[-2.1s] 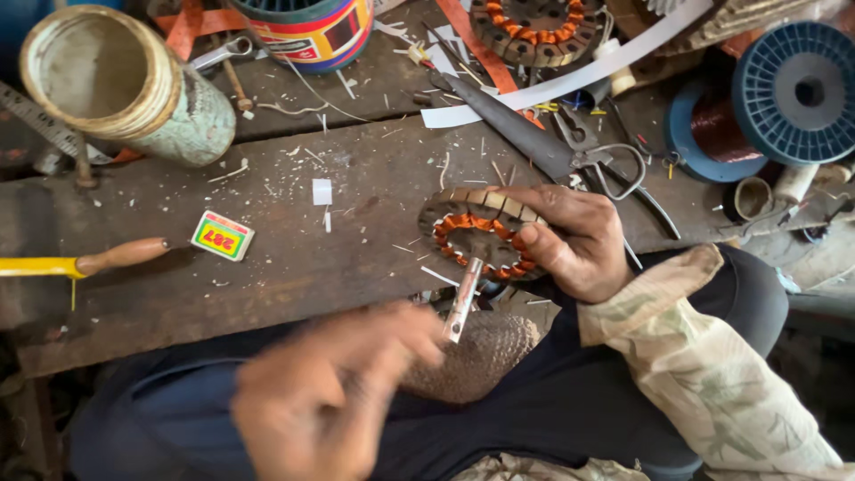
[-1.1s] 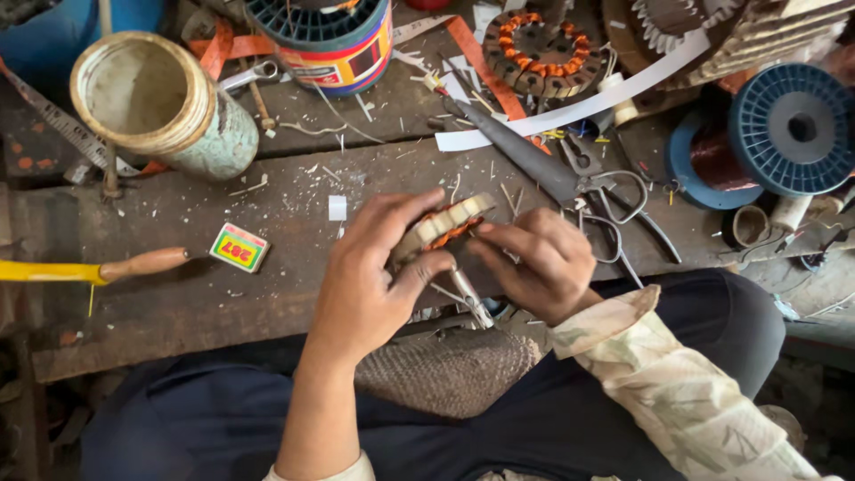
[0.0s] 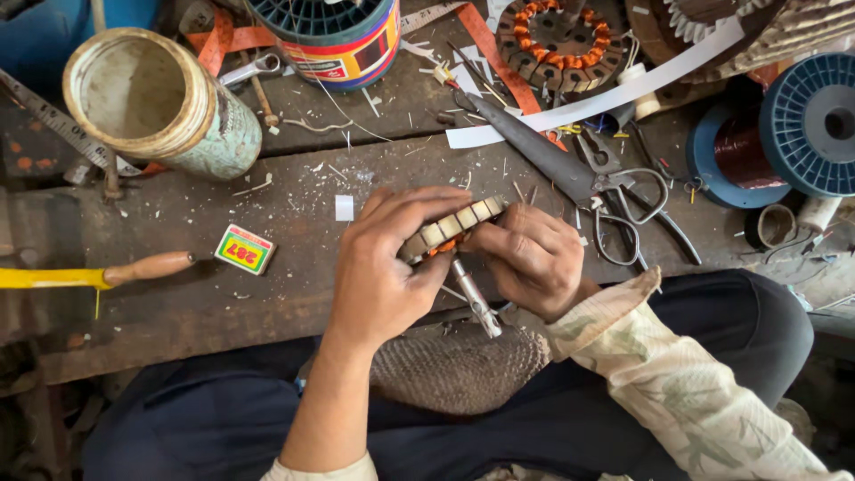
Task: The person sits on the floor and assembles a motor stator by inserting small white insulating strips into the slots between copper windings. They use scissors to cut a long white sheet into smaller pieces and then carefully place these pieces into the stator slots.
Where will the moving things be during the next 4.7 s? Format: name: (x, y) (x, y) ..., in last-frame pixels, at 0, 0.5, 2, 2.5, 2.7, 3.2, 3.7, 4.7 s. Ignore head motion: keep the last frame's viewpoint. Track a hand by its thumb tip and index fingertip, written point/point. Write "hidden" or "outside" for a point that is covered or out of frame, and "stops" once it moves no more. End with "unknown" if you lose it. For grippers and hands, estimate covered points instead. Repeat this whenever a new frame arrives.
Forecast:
copper-wound stator with steel shaft: (452, 231) (446, 233) (432, 236) (435, 228) (434, 227) (432, 229) (435, 221) (447, 209)
small white insulating piece: hidden hidden hidden (557, 228) (551, 230) (535, 234) (515, 238) (453, 218)
left hand: (447, 249)/(463, 203) (411, 255)/(413, 250) (410, 258)/(418, 248) (416, 246)/(413, 239) (416, 244)/(414, 237) (414, 248)/(414, 242) (417, 244)/(418, 234) (425, 248)/(440, 222)
right hand: (484, 249)/(475, 235) (460, 255)/(461, 245) (568, 262)/(552, 237) (557, 230)/(540, 207) (554, 233)/(532, 204) (530, 245)/(532, 225) (521, 248)/(508, 218) (463, 242)/(464, 221)

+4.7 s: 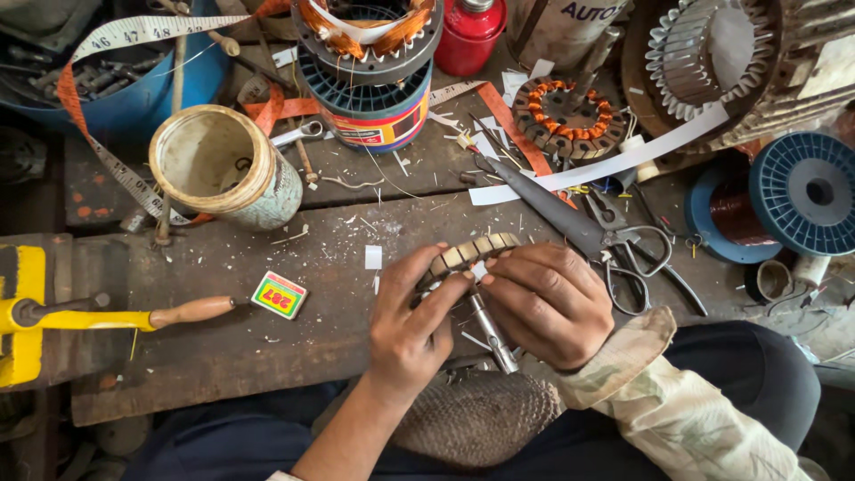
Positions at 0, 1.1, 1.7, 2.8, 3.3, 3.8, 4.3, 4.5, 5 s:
copper-wound stator with steel shaft: (470, 261) (478, 270) (478, 263) (467, 289) (471, 331) (473, 331) (453, 297) (449, 286) (442, 280)
left hand: (446, 296)/(464, 273) (459, 302)/(475, 283) (454, 292)/(455, 276) (464, 307)/(447, 279) (484, 359)/(470, 324) (482, 346)/(472, 309) (464, 314)/(451, 276) (457, 307)/(445, 269) (449, 298)/(437, 255)
right hand: (486, 292)/(491, 275) (493, 300)/(500, 282) (509, 309)/(494, 272) (482, 303)/(490, 270) (488, 344)/(507, 318) (485, 345)/(502, 302) (465, 313)/(474, 300) (471, 307)/(472, 292) (466, 293)/(495, 270)

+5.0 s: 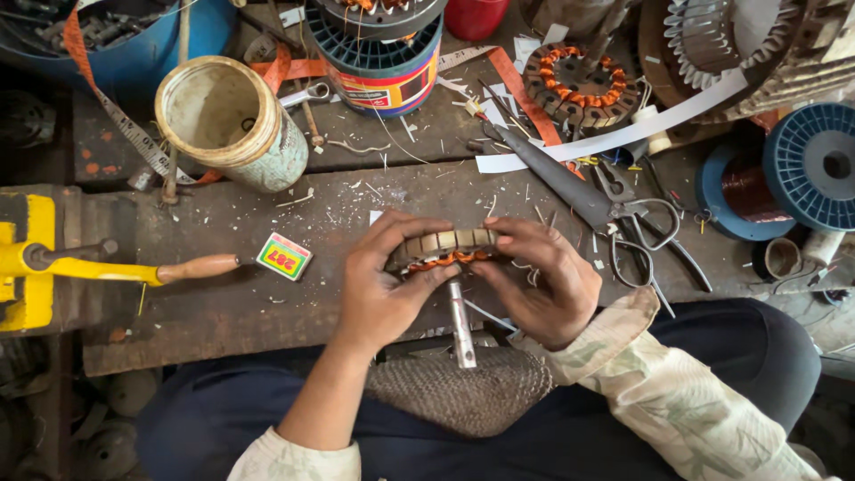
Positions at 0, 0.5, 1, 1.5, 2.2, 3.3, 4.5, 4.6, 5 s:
copper-wound stator with steel shaft: (448, 251) (457, 250) (453, 262) (455, 253) (438, 233) (408, 240) stops
large metal scissors: (585, 202) (585, 202) (585, 202) (585, 202) (579, 192) (645, 231) (572, 318) (564, 313) (554, 304)
long white insulating strip: (623, 136) (623, 136) (623, 136) (623, 136) (623, 136) (623, 136) (640, 203) (652, 208) (643, 203)
left hand: (454, 270)/(443, 225) (459, 273)/(471, 225) (454, 278)/(471, 237) (446, 269)/(440, 261) (413, 227)/(403, 212) (444, 191)/(441, 168) (543, 242)/(538, 230) (541, 247)/(536, 236) (536, 245)/(531, 237)
right hand: (472, 265)/(503, 239) (473, 271)/(489, 251) (496, 279)/(482, 263) (484, 285)/(478, 264) (575, 222)/(575, 198) (663, 293)/(664, 215) (588, 401)/(548, 335) (571, 396)/(542, 330) (556, 378)/(535, 318)

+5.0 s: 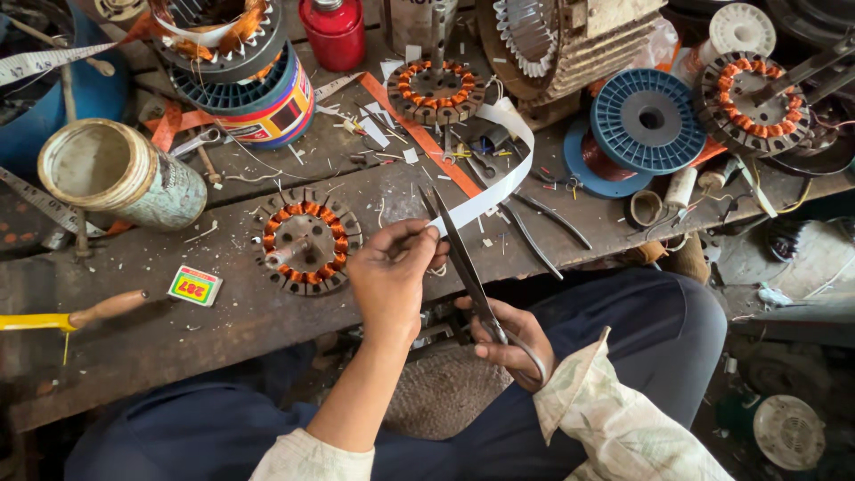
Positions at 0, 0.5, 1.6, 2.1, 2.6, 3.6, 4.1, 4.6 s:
large metal scissors: (474, 287) (475, 288) (462, 303) stops
left hand: (430, 231)/(427, 225) (430, 233)/(428, 226) (409, 255)/(403, 238) stops
right hand: (480, 354)/(462, 303) (481, 349)/(465, 303) (471, 367)/(451, 314) (468, 368)/(449, 314) (469, 361)/(452, 314) (468, 371)/(449, 313) (469, 364)/(452, 314) (469, 363)/(453, 313)

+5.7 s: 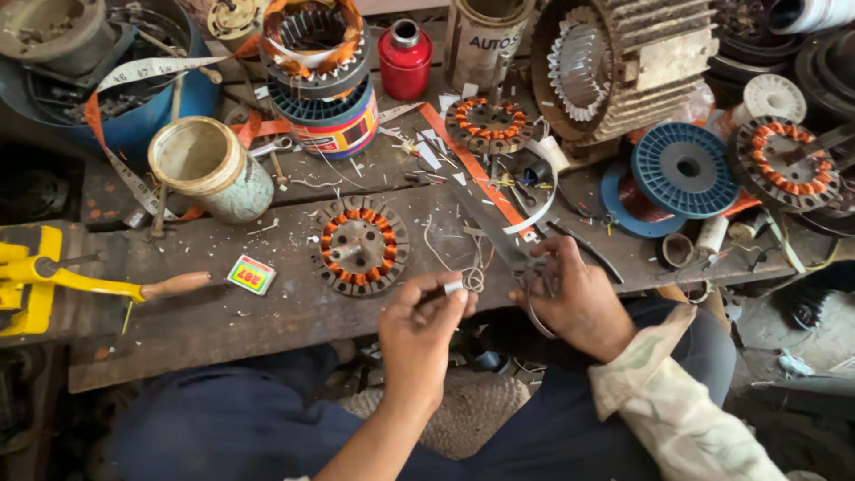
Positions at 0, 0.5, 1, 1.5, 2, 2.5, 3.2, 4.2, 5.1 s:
copper-wound stator with steel shaft: (358, 246) (358, 246) (358, 246) (358, 246) (358, 246) (358, 246) (358, 246) (358, 246) (394, 269)
large metal scissors: (510, 249) (484, 208) stops
small white insulating piece: (453, 286) (478, 319) (462, 309) (473, 313) (464, 318) (482, 335) (475, 324) (485, 309) (471, 302)
left hand: (461, 295)/(457, 279) (476, 324)/(468, 317) (458, 313)/(454, 304) (467, 320)/(466, 307) (458, 320)/(454, 316) (468, 328)/(469, 315) (469, 329)/(470, 317) (283, 256)/(289, 262) (392, 282)/(382, 249)
right hand: (516, 294)/(539, 249) (506, 253)/(510, 219) (480, 320)/(471, 301) (479, 318)/(479, 309) (468, 330)/(473, 312) (483, 337)/(485, 324) (485, 335)/(479, 320) (491, 318)/(495, 305) (477, 307)/(479, 295)

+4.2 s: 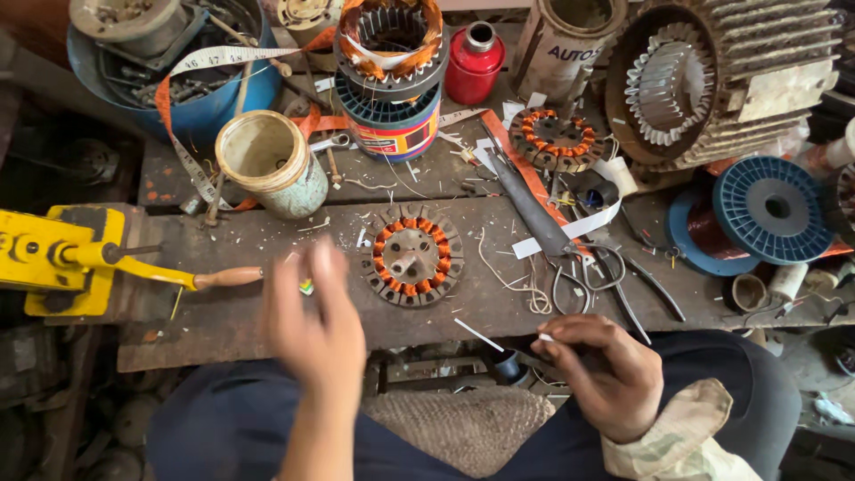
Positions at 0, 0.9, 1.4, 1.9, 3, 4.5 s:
copper-wound stator with steel shaft: (412, 255) (456, 285) (452, 284) (441, 275) (474, 271) (485, 273)
small white insulating piece: (545, 337) (527, 326) (520, 329) (501, 324) (487, 282) (494, 282)
left hand: (342, 262)/(346, 267) (451, 299)/(445, 264) (443, 294)/(440, 266) (430, 281)/(420, 257) (479, 291)/(464, 258) (490, 291)/(479, 259)
right hand: (550, 346)/(558, 335) (532, 332)/(538, 321) (525, 336)/(530, 325) (507, 329)/(507, 314) (507, 308)/(497, 282) (515, 303)/(504, 279)

